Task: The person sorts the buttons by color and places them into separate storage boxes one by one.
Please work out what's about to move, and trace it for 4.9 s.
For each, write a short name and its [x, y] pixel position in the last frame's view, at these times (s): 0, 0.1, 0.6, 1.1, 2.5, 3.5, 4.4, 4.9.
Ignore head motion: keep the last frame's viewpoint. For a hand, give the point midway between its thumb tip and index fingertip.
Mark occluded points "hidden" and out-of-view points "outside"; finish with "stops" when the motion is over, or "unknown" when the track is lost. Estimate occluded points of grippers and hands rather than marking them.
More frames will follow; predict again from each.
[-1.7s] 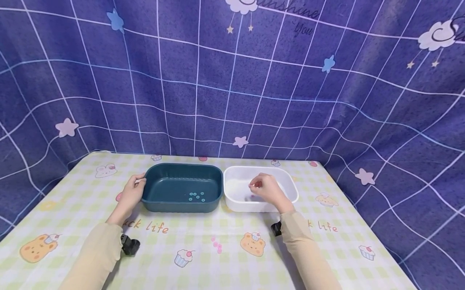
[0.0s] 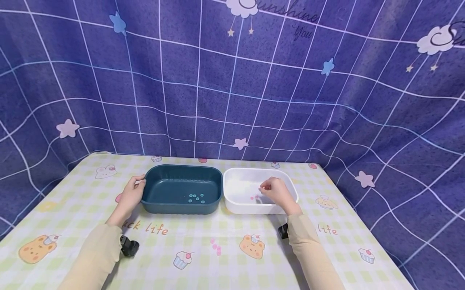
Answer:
right hand: [255, 188] [255, 188] [250, 188] [241, 190] [222, 203] [209, 220] [206, 231] [207, 238]

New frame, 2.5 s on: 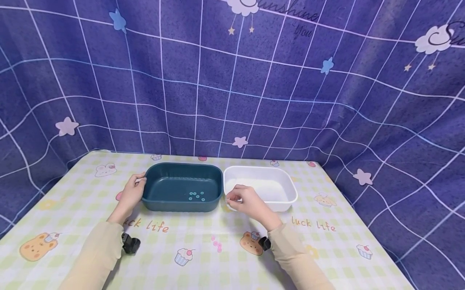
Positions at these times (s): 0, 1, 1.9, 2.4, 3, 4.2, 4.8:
small pink button: [214, 238] [214, 238] [214, 238] [214, 238] [214, 237] [213, 236] [215, 223]
right hand: [222, 200] [210, 218] [206, 228] [208, 235] [208, 238] [209, 234] [210, 223]

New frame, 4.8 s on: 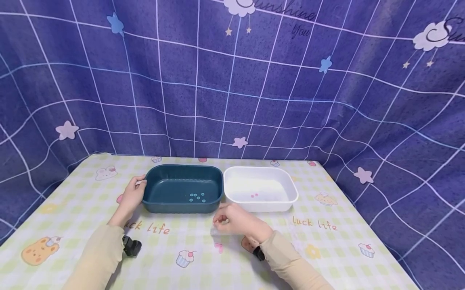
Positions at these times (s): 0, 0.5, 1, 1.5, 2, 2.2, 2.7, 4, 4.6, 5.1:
small pink button: [215, 224] [220, 210] [229, 196] [236, 191] [243, 189] [246, 189] [252, 188] [262, 191] [260, 196] [260, 196]
right hand: [210, 224] [214, 210] [223, 197] [230, 192] [238, 189] [240, 189] [245, 188] [256, 190] stops

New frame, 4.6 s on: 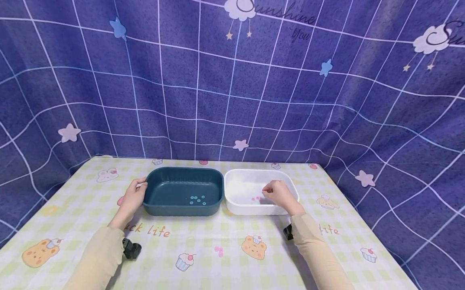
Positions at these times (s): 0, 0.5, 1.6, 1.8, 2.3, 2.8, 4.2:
right hand: [258, 192] [257, 191] [237, 190] [232, 193] [224, 199] [218, 208] [210, 228]

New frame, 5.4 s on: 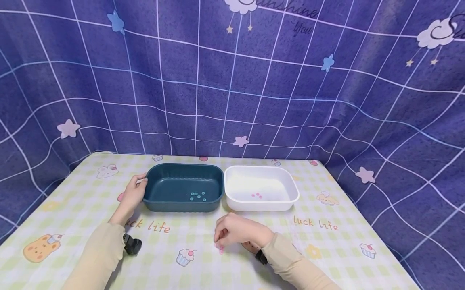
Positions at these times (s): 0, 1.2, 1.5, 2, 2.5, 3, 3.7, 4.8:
small pink button: [217, 245] [216, 243] [215, 241] [215, 232] [222, 216] [230, 202] [240, 194] [251, 191]
right hand: [211, 244] [210, 243] [210, 239] [211, 233] [216, 219] [224, 204] [234, 194] [245, 192]

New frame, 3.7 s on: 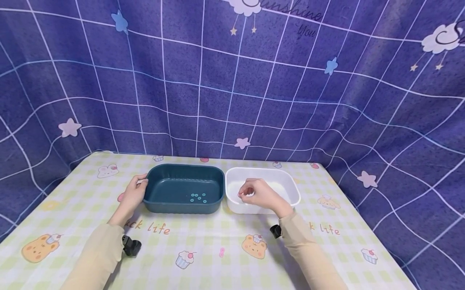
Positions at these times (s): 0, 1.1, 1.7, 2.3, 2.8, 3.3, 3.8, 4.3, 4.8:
small pink button: [241, 196] [252, 193] [256, 195] [258, 198] stops
right hand: [235, 196] [246, 195] [251, 195] [253, 196] [254, 195] [247, 192] [237, 194] [227, 199] [219, 210]

